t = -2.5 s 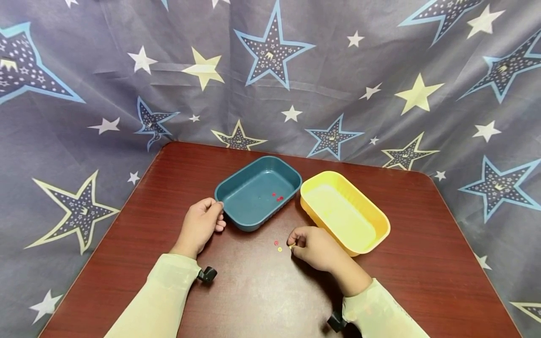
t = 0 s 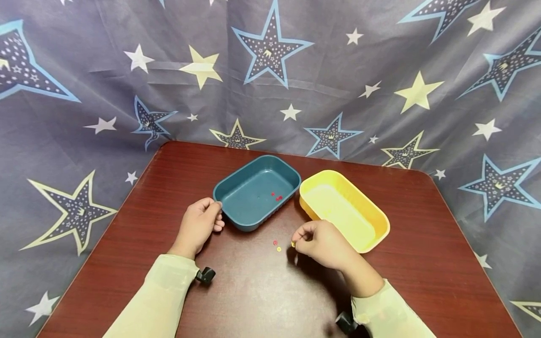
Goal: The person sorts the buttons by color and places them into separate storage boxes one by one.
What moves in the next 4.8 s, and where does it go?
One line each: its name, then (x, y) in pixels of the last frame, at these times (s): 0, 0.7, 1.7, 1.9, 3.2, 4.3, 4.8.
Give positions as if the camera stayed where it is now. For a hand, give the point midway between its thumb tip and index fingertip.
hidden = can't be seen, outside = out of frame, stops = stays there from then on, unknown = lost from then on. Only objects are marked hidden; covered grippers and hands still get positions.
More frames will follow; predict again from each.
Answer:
small yellow button: (293, 244) (300, 239) (308, 230) (310, 228) (325, 218) (333, 208) (334, 209)
right hand: (291, 245) (298, 239) (305, 229) (307, 226) (320, 218) (328, 211) (329, 210)

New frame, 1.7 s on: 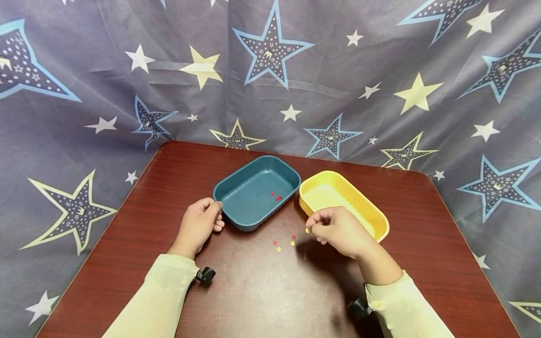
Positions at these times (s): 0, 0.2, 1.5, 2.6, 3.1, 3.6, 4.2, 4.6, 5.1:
small yellow button: (308, 230) (310, 228) (325, 218) (333, 208) stops
right hand: (304, 229) (307, 226) (320, 218) (327, 211) stops

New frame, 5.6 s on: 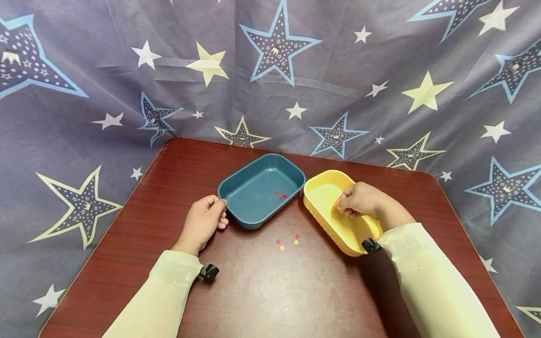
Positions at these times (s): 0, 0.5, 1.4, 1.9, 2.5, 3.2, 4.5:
right hand: (332, 207) (332, 205) (328, 214) (319, 225) (303, 235) (293, 241) (292, 244)

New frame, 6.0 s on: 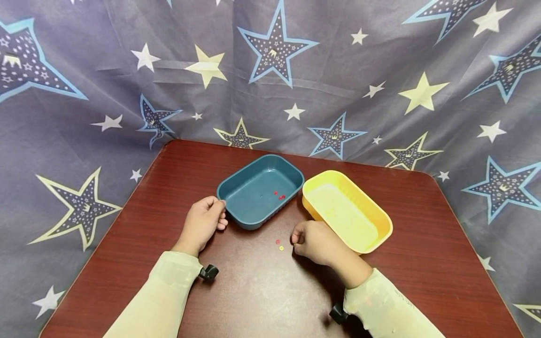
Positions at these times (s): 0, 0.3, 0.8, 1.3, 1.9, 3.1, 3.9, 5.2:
small yellow button: hidden hidden hidden (295, 246) (304, 234) (333, 208) stops
right hand: (292, 245) (292, 246) (291, 248) (294, 246) (302, 233) (328, 209) stops

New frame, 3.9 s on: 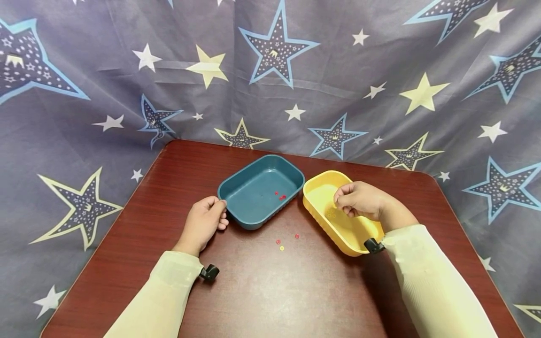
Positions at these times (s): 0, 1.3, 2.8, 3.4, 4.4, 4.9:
right hand: (330, 205) (327, 207) (317, 214) (302, 222) (289, 234) (297, 235)

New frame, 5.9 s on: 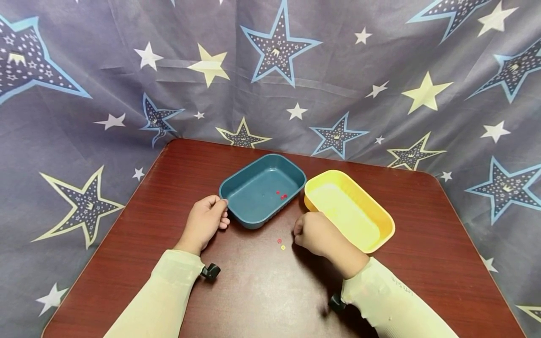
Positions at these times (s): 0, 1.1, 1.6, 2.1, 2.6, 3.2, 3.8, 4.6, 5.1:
small red button: hidden hidden hidden (291, 224) (288, 207) (281, 194) (280, 191) hidden hidden
right hand: (292, 237) (291, 237) (288, 232) (288, 224) (285, 206) (276, 192) (275, 188) (277, 189) (280, 201)

